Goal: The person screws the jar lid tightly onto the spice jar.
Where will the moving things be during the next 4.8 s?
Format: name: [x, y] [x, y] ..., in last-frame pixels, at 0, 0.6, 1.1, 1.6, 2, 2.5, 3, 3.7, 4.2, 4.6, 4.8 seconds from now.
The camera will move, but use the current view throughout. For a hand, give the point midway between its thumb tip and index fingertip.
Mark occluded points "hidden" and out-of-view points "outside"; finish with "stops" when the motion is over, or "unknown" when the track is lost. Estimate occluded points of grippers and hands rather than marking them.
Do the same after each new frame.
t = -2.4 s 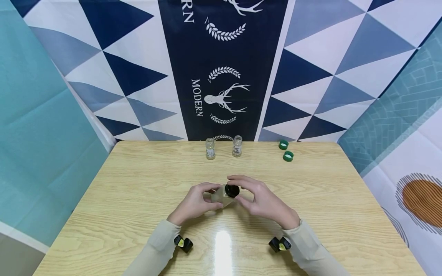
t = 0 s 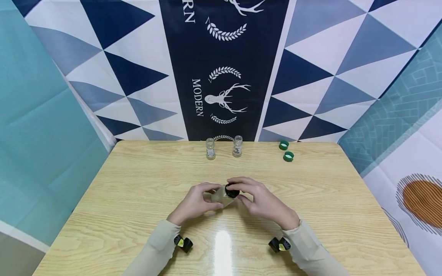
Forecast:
black jar lid: [232, 190] [232, 190] [232, 190] [233, 191] [233, 191] [232, 191] [230, 189] [225, 187] [223, 187] [216, 185] [215, 184]
left hand: [230, 197] [231, 197] [230, 196] [231, 197] [231, 197] [230, 197] [229, 196] [226, 196] [225, 196] [224, 194] [220, 191]
right hand: [239, 193] [240, 193] [238, 192] [239, 192] [238, 192] [237, 191] [238, 192] [238, 189] [233, 191] [229, 192] [228, 192]

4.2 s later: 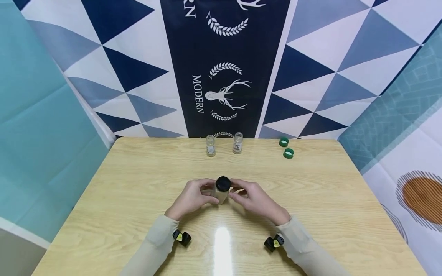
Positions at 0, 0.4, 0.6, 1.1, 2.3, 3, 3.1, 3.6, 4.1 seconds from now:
square glass spice jar: [220, 195] [217, 195] [215, 194] [215, 192] [204, 186] [196, 183] [196, 183] [190, 182] [184, 181]
black jar lid: [223, 184] [217, 182] [215, 181] [214, 181] [202, 174] [194, 172] [193, 172] [186, 171] [180, 170]
left hand: [226, 193] [224, 191] [220, 188] [216, 190] [204, 184] [196, 183] [196, 183] [190, 181] [183, 181]
right hand: [234, 188] [230, 189] [228, 190] [226, 186] [215, 181] [208, 178] [207, 178] [201, 177] [195, 176]

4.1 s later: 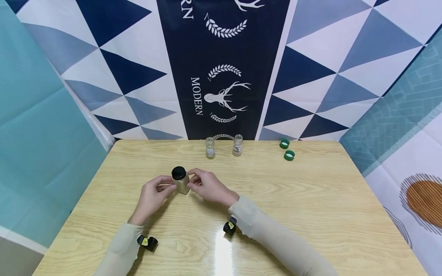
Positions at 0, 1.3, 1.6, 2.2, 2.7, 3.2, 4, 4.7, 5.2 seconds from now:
square glass spice jar: [182, 184] [169, 180] [167, 179] [161, 179] stops
black jar lid: [179, 173] [165, 169] [163, 168] [157, 168] stops
left hand: [182, 184] [170, 181] [167, 180] [161, 180] [157, 179] [158, 185] [187, 188] [197, 173] [198, 167]
right hand: [194, 179] [183, 180] [180, 180] [174, 182] [172, 181] [175, 183] [213, 177] [229, 179] [241, 173]

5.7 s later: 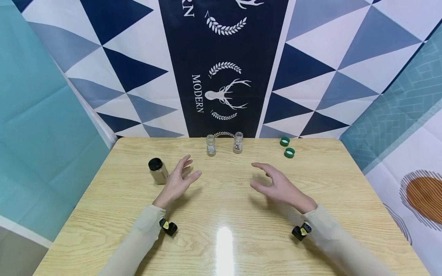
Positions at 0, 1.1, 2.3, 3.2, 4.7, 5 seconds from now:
left hand: [202, 162] [206, 156] [211, 147] [212, 144] [218, 142] [217, 141]
right hand: [258, 173] [290, 158] [300, 146] [299, 144] [296, 149] [296, 149]

